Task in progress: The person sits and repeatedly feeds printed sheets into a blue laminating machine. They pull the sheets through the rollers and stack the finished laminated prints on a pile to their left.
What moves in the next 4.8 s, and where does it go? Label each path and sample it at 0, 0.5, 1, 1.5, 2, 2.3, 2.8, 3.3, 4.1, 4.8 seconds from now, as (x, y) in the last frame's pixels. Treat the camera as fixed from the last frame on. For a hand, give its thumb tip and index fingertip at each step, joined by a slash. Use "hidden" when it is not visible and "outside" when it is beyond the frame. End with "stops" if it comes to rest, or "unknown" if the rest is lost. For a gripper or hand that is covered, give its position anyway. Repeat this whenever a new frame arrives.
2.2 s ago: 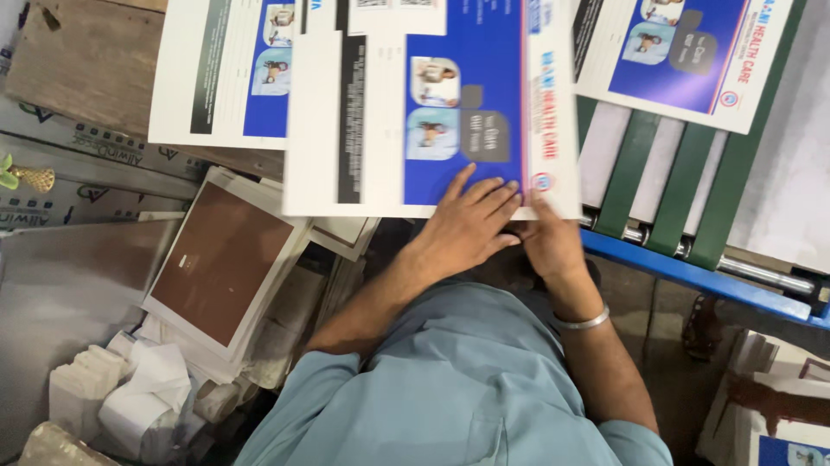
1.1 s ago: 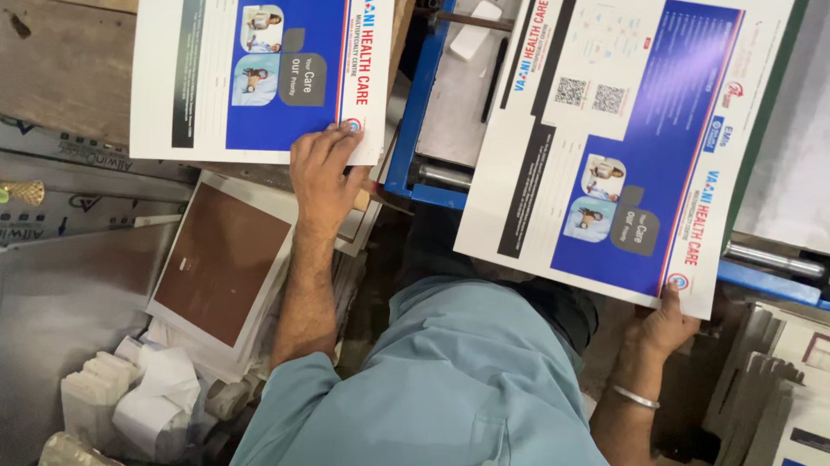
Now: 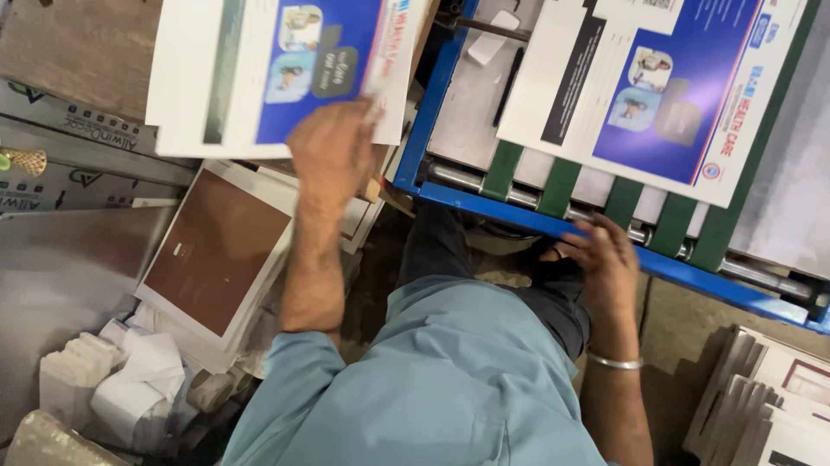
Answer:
printed health care sheet: (285, 65) (395, 86) (599, 95) (665, 134) (652, 111) (653, 85) (670, 59) (670, 59) hidden hidden
printed health care sheet: hidden (208, 57) (324, 54) (319, 55) (323, 53) (323, 56) (317, 60) (423, 71) (672, 104) (682, 114)
left hand: (374, 125)/(374, 107) (495, 186)/(493, 162) (387, 132)/(391, 93) (403, 137)/(392, 95) (412, 145)/(392, 101) (404, 142)/(392, 105) (381, 151)/(381, 109) (493, 215)/(498, 168) (392, 138)/(382, 102) (387, 124)/(379, 99)
right hand: (601, 232)/(597, 216) (493, 204)/(490, 190) (701, 222)/(714, 202) (692, 297)/(706, 283) (702, 276)/(714, 263) (715, 230)/(723, 215) (689, 238)/(692, 232) (536, 208)/(525, 182) (721, 257)/(739, 242) (703, 267)/(712, 254)

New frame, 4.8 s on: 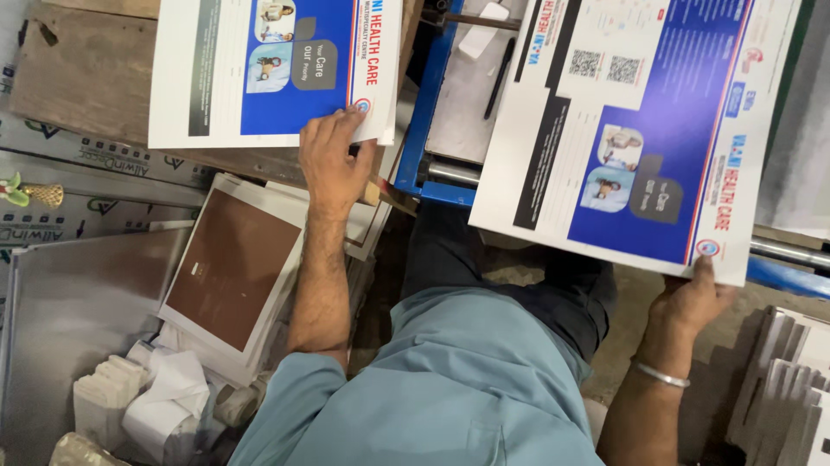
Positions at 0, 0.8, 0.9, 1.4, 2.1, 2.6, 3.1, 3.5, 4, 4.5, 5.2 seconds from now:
printed health care sheet: (635, 110) (683, 54) (683, 54) (683, 54) (683, 54) hidden hidden hidden hidden hidden hidden
printed health care sheet: (275, 67) (281, 54) (278, 52) (271, 67) (541, 95) (630, 119) (651, 94) (661, 64) (667, 25) stops
printed health care sheet: hidden hidden hidden hidden (267, 62) (267, 62) (267, 62) (267, 62) (266, 56) (259, 64) (441, 96)
left hand: (371, 137)/(361, 113) (366, 140)/(356, 112) (365, 141)/(355, 111) (340, 136)/(339, 107) (423, 187)/(405, 143) (373, 146)/(364, 111) (370, 142)/(364, 112) (368, 145)/(356, 111) (365, 149)/(351, 115) (327, 139)/(329, 102) (479, 250)/(477, 212)
right hand: (708, 255)/(717, 241) (697, 241)/(702, 233) (692, 242)/(697, 235) (689, 234)/(689, 226) (665, 189)/(678, 169) (704, 263)/(721, 248) (716, 221)/(735, 209) (716, 198)/(708, 190) (657, 241)/(653, 232) (590, 224)/(582, 214) (568, 204)/(559, 191)

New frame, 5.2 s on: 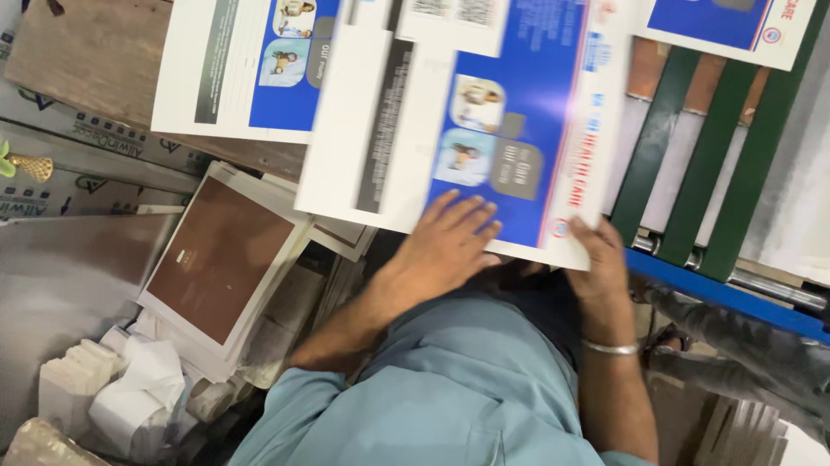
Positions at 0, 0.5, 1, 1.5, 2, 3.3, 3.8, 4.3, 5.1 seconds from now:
printed health care sheet: (467, 104) (642, 144) (671, 111) (669, 63) (682, 57) hidden hidden hidden hidden
printed health care sheet: (240, 62) (240, 62) (240, 62) (240, 62) (308, 53) (656, 147) (649, 97) (678, 76) (601, 16)
stack of printed sheets: hidden hidden hidden hidden hidden hidden (304, 59) (304, 59) (346, 54)
left hand: (492, 258)/(492, 221) (389, 154)/(379, 118) (390, 151)/(381, 119) (394, 150)/(384, 119) (384, 147)/(381, 124) (504, 325)/(519, 306) (510, 338)/(521, 315) (496, 316)/(504, 292) (167, 47)/(141, 36)
right hand: (578, 219)/(569, 207) (698, 283)/(701, 266) (747, 242)/(763, 216) (749, 158)/(786, 151) (633, 211)/(660, 197) (676, 273)/(703, 263) (691, 229)/(716, 226) (723, 166)/(726, 158) (566, 72)/(560, 63)

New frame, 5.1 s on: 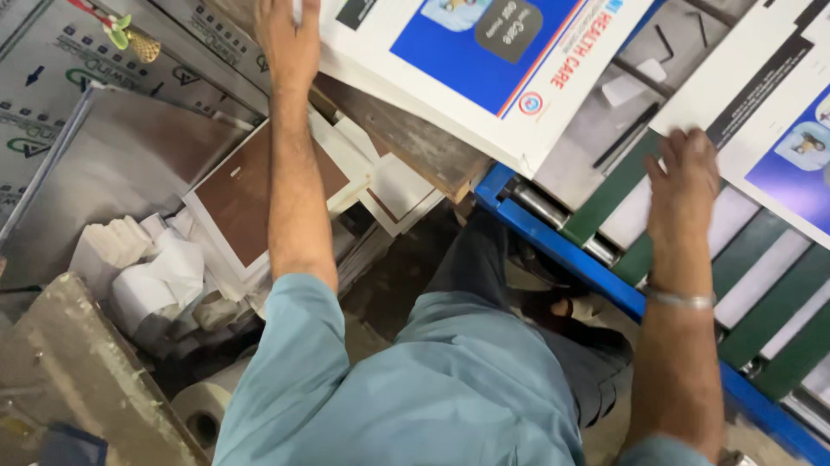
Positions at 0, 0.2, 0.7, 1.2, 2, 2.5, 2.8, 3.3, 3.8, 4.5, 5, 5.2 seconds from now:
stack of printed sheets: (480, 52) (475, 41) (453, 37) (453, 22) stops
printed health care sheet: hidden hidden hidden (472, 18) (828, 182) outside outside outside hidden hidden hidden hidden
printed health care sheet: hidden hidden hidden hidden (477, 27) (477, 32) (475, 36) (567, 85) outside outside outside outside
printed health care sheet: hidden hidden hidden hidden hidden hidden hidden outside outside (483, 38) (469, 42) (433, 34)
left hand: outside (312, 5)/outside (279, 33)/(283, 30) (484, 164)/(496, 105) (492, 179)/(506, 129) (506, 166)/(515, 126) (487, 163)/(504, 134) (561, 233)/(586, 183) (520, 177)/(519, 111) (496, 165)/(518, 128) (475, 151)/(495, 114) (461, 116)/(471, 90)
right hand: (702, 144)/(692, 130) (641, 53)/(610, 43) (603, 25)/(572, 14) (645, 146)/(628, 128) (787, 325)/(806, 321) outside (805, 267)/(801, 259) (640, 266)/(632, 230) (803, 307)/(829, 295) (784, 351)/(806, 346) (776, 324)/(765, 313) (727, 309)/(720, 297)

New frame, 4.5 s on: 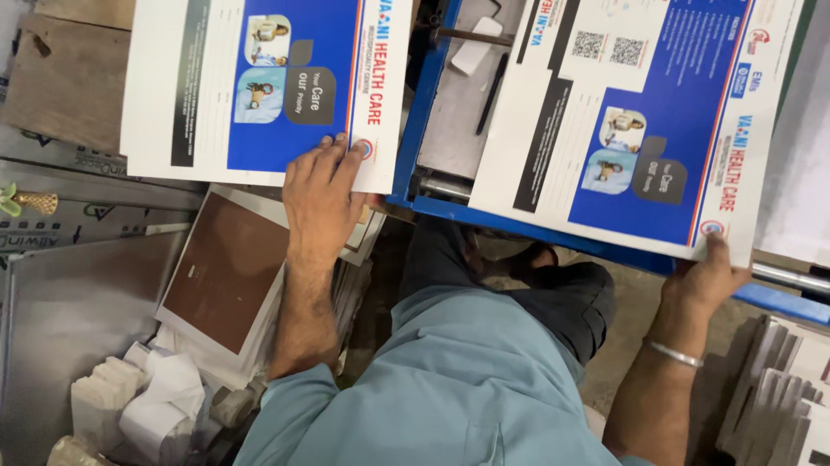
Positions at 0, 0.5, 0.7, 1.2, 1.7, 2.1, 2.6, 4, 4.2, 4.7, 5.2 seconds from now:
printed health care sheet: (629, 104) (619, 73) (619, 73) (619, 73) hidden hidden hidden hidden hidden hidden hidden
printed health care sheet: (268, 84) (250, 97) (211, 105) (403, 119) (641, 92) (616, 137) (616, 126) (683, 65) (683, 65) hidden hidden
printed health care sheet: hidden hidden hidden (176, 113) (250, 102) (260, 94) (253, 89) (381, 126) (458, 139) (635, 107) (601, 144)
printed health care sheet: hidden hidden hidden hidden hidden hidden hidden (142, 129) (142, 129) (213, 118) (252, 90)
left hand: (363, 183)/(359, 144) (333, 180)/(328, 142) (299, 157)/(292, 131) (476, 257)/(469, 199) (357, 182)/(351, 139) (360, 173)/(348, 137) (368, 171)/(345, 141) (481, 263)/(478, 208) (427, 241)/(410, 185) (356, 174)/(347, 138) (354, 168)/(348, 137)
right hand: (714, 232)/(733, 218) (699, 209)/(688, 201) (646, 215)/(639, 205) (559, 190)/(564, 165) (740, 216)/(763, 198) (684, 289)/(702, 272) (697, 262)/(713, 245) (536, 206)/(528, 184) (631, 206)/(631, 183) (750, 241)/(764, 226) (686, 303)/(695, 287)

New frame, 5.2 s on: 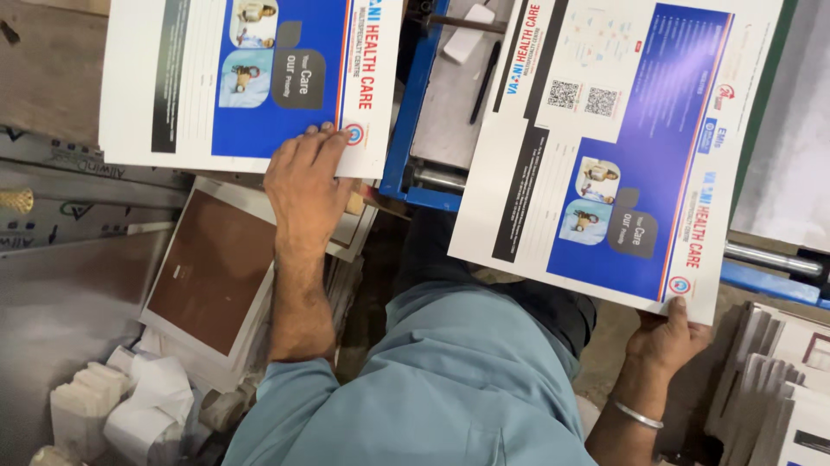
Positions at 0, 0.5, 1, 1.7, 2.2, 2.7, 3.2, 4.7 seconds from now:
printed health care sheet: (612, 136) (625, 86) (627, 56) (627, 56) hidden hidden hidden hidden
printed health care sheet: (250, 78) (239, 79) (213, 92) (377, 123) (643, 87) (618, 145) (615, 100) hidden
printed health care sheet: hidden hidden hidden (154, 91) (232, 87) (246, 78) (244, 79) (554, 102)
left hand: (350, 161)/(344, 129) (347, 159)/(343, 132) (343, 180)/(339, 138) (467, 248)/(459, 193) (350, 166)/(345, 121) (355, 167)/(351, 124) (350, 167)/(348, 129) (400, 203)/(407, 133)
right hand: (680, 295)/(688, 279) (704, 223)/(713, 208) (668, 237)/(662, 231) (568, 189)/(568, 164) (728, 229)/(745, 214) (664, 301)/(677, 285) (690, 238)/(699, 221) (682, 215)/(704, 193)

